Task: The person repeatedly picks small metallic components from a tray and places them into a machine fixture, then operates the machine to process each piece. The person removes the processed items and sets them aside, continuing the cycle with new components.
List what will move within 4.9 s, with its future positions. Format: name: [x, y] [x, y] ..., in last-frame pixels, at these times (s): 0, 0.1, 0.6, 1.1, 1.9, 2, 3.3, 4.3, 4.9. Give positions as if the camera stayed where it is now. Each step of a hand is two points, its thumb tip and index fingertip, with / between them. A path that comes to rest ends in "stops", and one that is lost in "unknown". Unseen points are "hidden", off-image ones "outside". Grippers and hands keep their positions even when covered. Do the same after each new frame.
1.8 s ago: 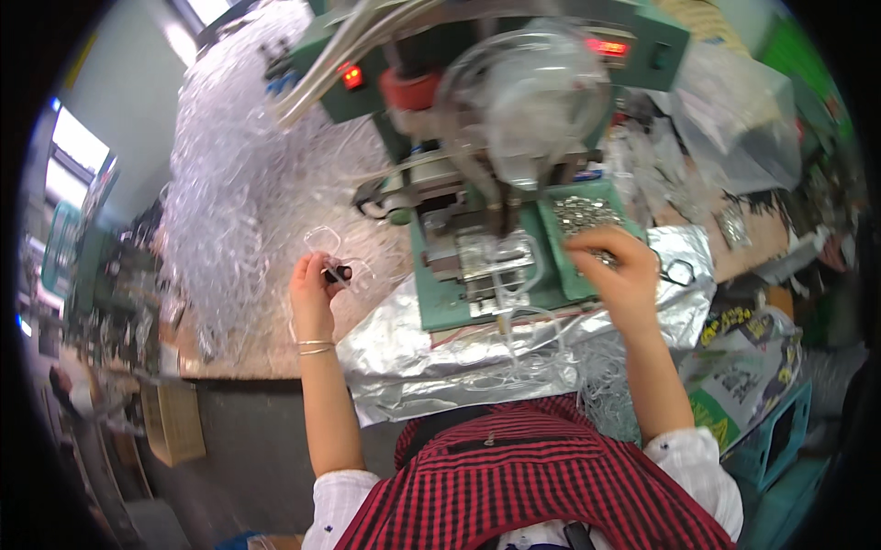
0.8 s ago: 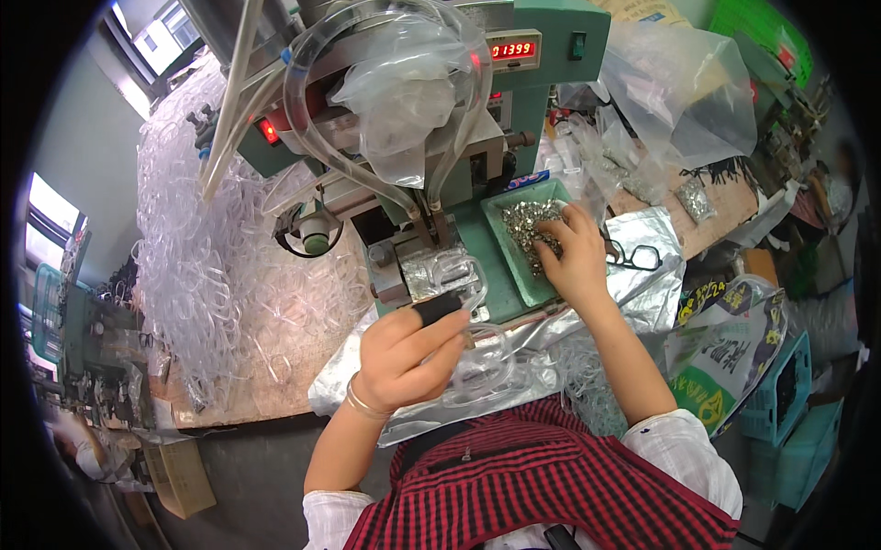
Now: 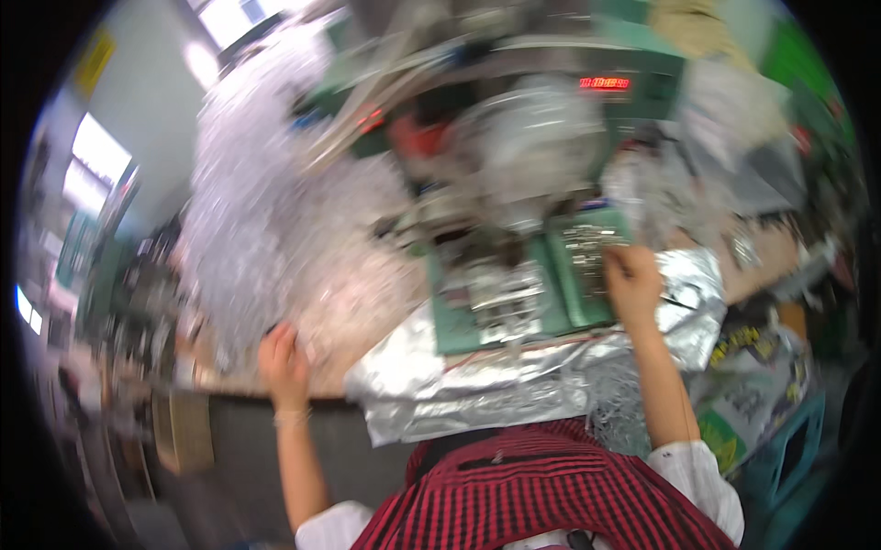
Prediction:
clear plastic eyeglass frame: hidden hidden hidden hidden [328, 296] [323, 304] [525, 321] [534, 329] [534, 329]
left hand: [299, 347]/[298, 335] [296, 359]/[303, 350] [321, 321]/[305, 304] [356, 326]/[346, 315] [323, 302]/[328, 311] [323, 302]/[327, 311] [509, 344]/[522, 338] [349, 257]/[355, 251] [344, 283]/[335, 279]
right hand: [610, 259]/[611, 252] [588, 259]/[590, 250] [602, 273]/[603, 267] [511, 259]/[520, 219] [525, 287]/[511, 263] [525, 287]/[510, 263] [586, 268]/[591, 262] [637, 302]/[638, 296] [518, 263]/[530, 217]

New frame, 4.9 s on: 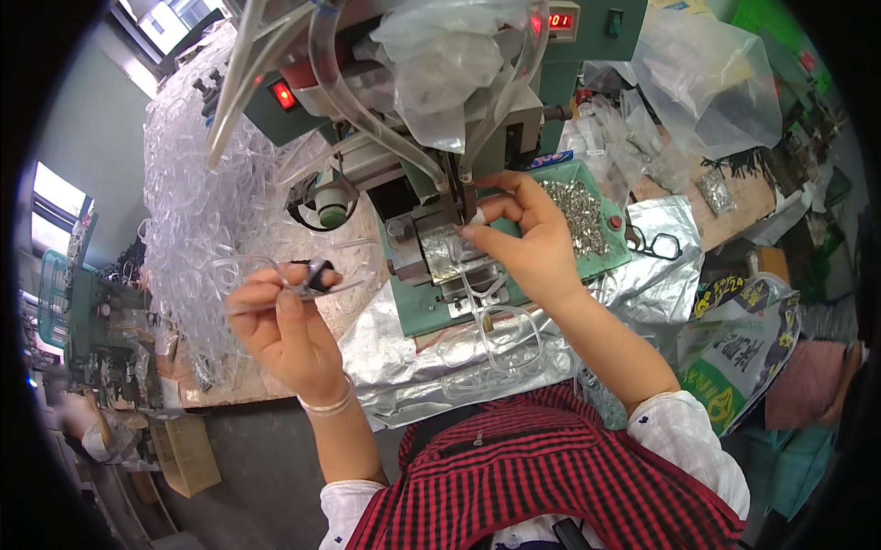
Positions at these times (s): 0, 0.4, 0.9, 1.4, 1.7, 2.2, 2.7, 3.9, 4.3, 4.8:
clear plastic eyeglass frame: [292, 275] [446, 306] [504, 292] [497, 298] [497, 298] [497, 298] hidden hidden hidden hidden
clear plastic eyeglass frame: hidden hidden hidden hidden hidden [321, 272] [336, 233] [336, 223] [334, 268] [306, 214]
left hand: [287, 283]/[277, 280] [436, 314]/[434, 310] [489, 325]/[497, 316] [291, 286]/[279, 257] [339, 279]/[333, 265] [306, 265]/[318, 259] [336, 245]/[333, 221] [334, 228]/[327, 207] [332, 276]/[336, 257] [303, 221]/[297, 197]
right hand: [474, 232]/[482, 181] [534, 232]/[533, 212] [572, 215]/[574, 212] [567, 220]/[566, 215] [594, 239]/[595, 233] [486, 228]/[491, 190] [462, 237]/[473, 187] [572, 215]/[573, 207] [508, 216]/[507, 203] [468, 234]/[485, 190]

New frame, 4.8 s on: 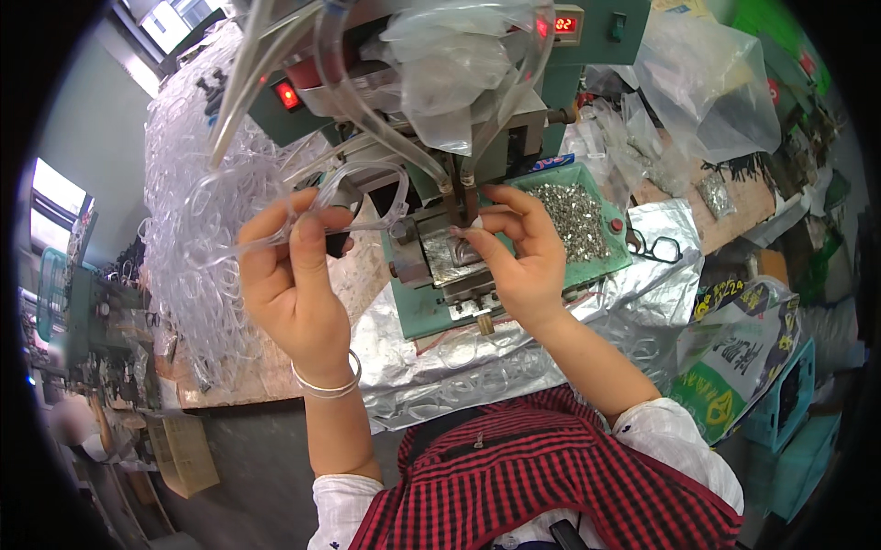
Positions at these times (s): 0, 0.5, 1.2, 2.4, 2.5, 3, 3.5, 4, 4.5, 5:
clear plastic eyeglass frame: [308, 213] [435, 298] [501, 302] [501, 302] [501, 302] hidden hidden hidden hidden hidden
clear plastic eyeglass frame: hidden hidden hidden hidden hidden [321, 275] [314, 238] [316, 203] [323, 265] [309, 205]
left hand: [305, 220]/[299, 196] [426, 302]/[447, 289] [444, 300]/[463, 302] [556, 338]/[563, 316] [498, 390]/[510, 371] [337, 273]/[338, 275] [306, 268]/[306, 230] [311, 227]/[314, 195] [321, 284]/[319, 254] [311, 230]/[298, 197]
right hand: [470, 236]/[487, 191] [515, 246]/[508, 201] [589, 214]/[587, 205] [509, 221]/[510, 194] [491, 226]/[499, 186] [469, 232]/[478, 177] [469, 240]/[485, 185] [594, 212]/[589, 203] [480, 231]/[480, 217] [463, 238]/[490, 177]

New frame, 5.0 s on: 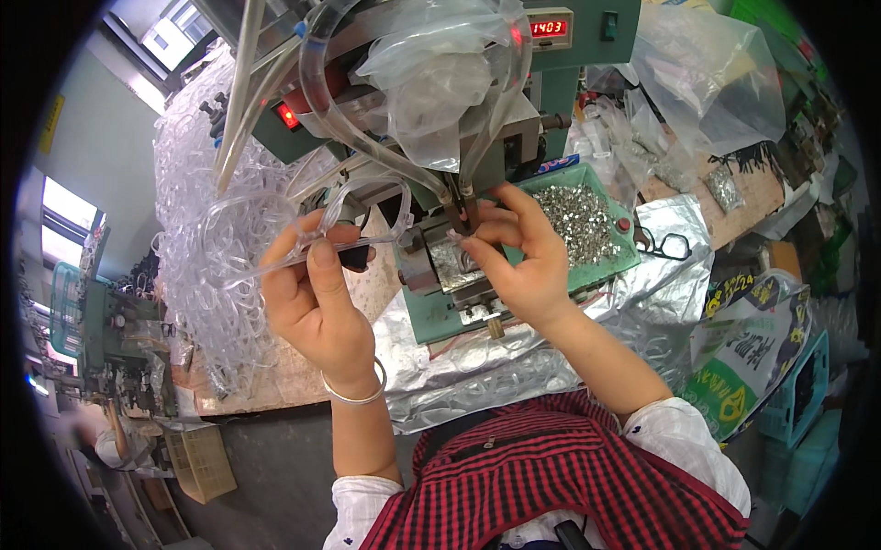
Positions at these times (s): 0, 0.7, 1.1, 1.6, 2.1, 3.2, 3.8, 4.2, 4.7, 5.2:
clear plastic eyeglass frame: [314, 224] [355, 288] [496, 311] [500, 309] [500, 309] [500, 309] hidden hidden hidden hidden
clear plastic eyeglass frame: hidden hidden hidden hidden hidden [326, 232] [429, 302] [341, 241] [500, 304] [505, 308]
left hand: [318, 246]/[304, 215] [355, 305]/[364, 269] [477, 295]/[506, 303] [468, 330]/[486, 325] [326, 274]/[337, 260] [324, 240]/[309, 235] [425, 304]/[407, 308] [344, 255]/[328, 260] [491, 322]/[491, 325] [275, 306]/[253, 289]
right hand: [469, 246]/[492, 184] [504, 250]/[499, 187] [582, 229]/[586, 224] [607, 189]/[609, 185] [573, 209]/[569, 201] [472, 241]/[478, 196] [491, 267]/[485, 206] [474, 247]/[478, 233] [573, 225]/[577, 217] [585, 217]/[582, 208]

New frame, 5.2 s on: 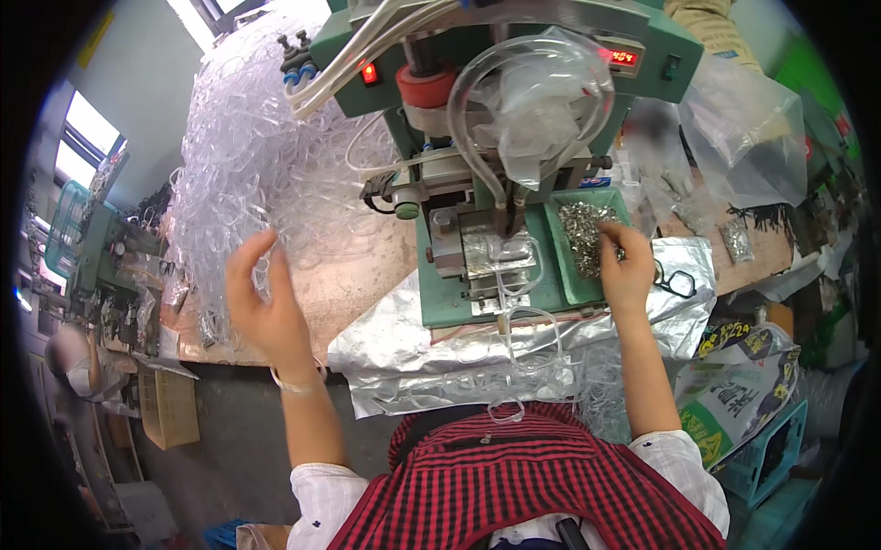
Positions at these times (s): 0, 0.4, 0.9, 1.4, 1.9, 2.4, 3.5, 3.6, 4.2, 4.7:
clear plastic eyeglass frame: hidden hidden [356, 266] [393, 214] [523, 300] [525, 308] [525, 308] [525, 308] hidden hidden
clear plastic eyeglass frame: hidden hidden hidden hidden hidden hidden [368, 206] [378, 199] [520, 301] [522, 303]
left hand: [293, 258]/[274, 237] [341, 255]/[332, 242] [350, 259]/[367, 254] [393, 237]/[411, 221] [507, 278]/[534, 293] [316, 216]/[319, 215] [342, 222]/[332, 212] [353, 207]/[344, 198] [505, 315]/[510, 315] [311, 273]/[306, 264]
right hand: [605, 237]/[604, 228] [619, 263]/[619, 256] [517, 235]/[534, 194] [523, 248]/[534, 200] [592, 247]/[598, 242] [593, 235]/[595, 228] [506, 236]/[518, 191] [505, 236]/[517, 190] [591, 249]/[596, 241] [601, 245]/[602, 238]

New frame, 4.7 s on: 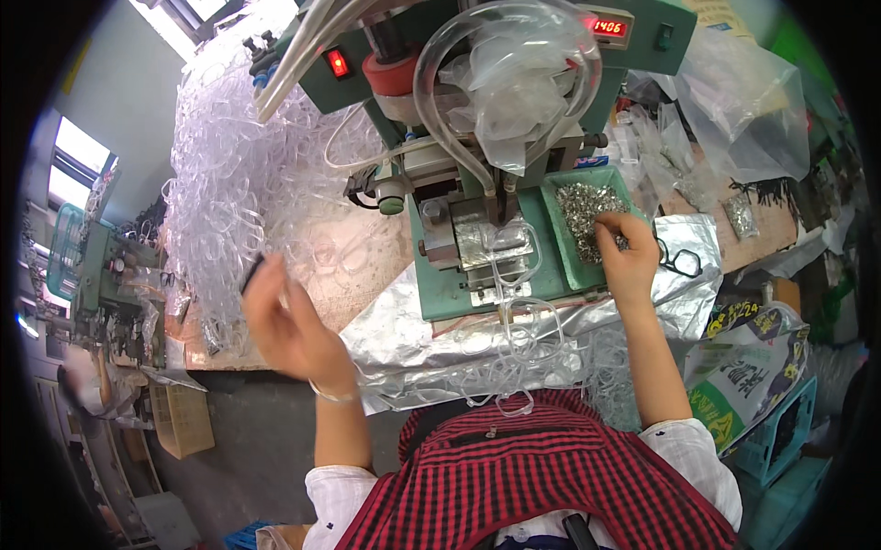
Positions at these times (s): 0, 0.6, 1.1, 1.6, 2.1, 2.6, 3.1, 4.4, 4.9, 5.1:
clear plastic eyeglass frame: hidden [341, 236] [335, 242] [516, 288] [528, 288] [516, 291] [516, 291] hidden hidden hidden
clear plastic eyeglass frame: hidden hidden hidden hidden hidden hidden [353, 237] [518, 284] stops
left hand: [300, 278]/[293, 269] [341, 230]/[348, 229] [328, 257]/[315, 245] [491, 306]/[498, 301] [497, 330]/[513, 318] [309, 236]/[297, 251] [366, 243]/[360, 251] [499, 309]/[517, 308] [444, 331]/[437, 300] [531, 330]/[523, 298]
right hand: [601, 226]/[601, 219] [606, 252]/[605, 244] [505, 223]/[520, 175] [584, 229]/[588, 210] [604, 216]/[605, 213] [595, 227]/[596, 220] [518, 220]/[520, 194] [596, 221]/[599, 214] [604, 197]/[603, 190] [589, 206]/[590, 197]

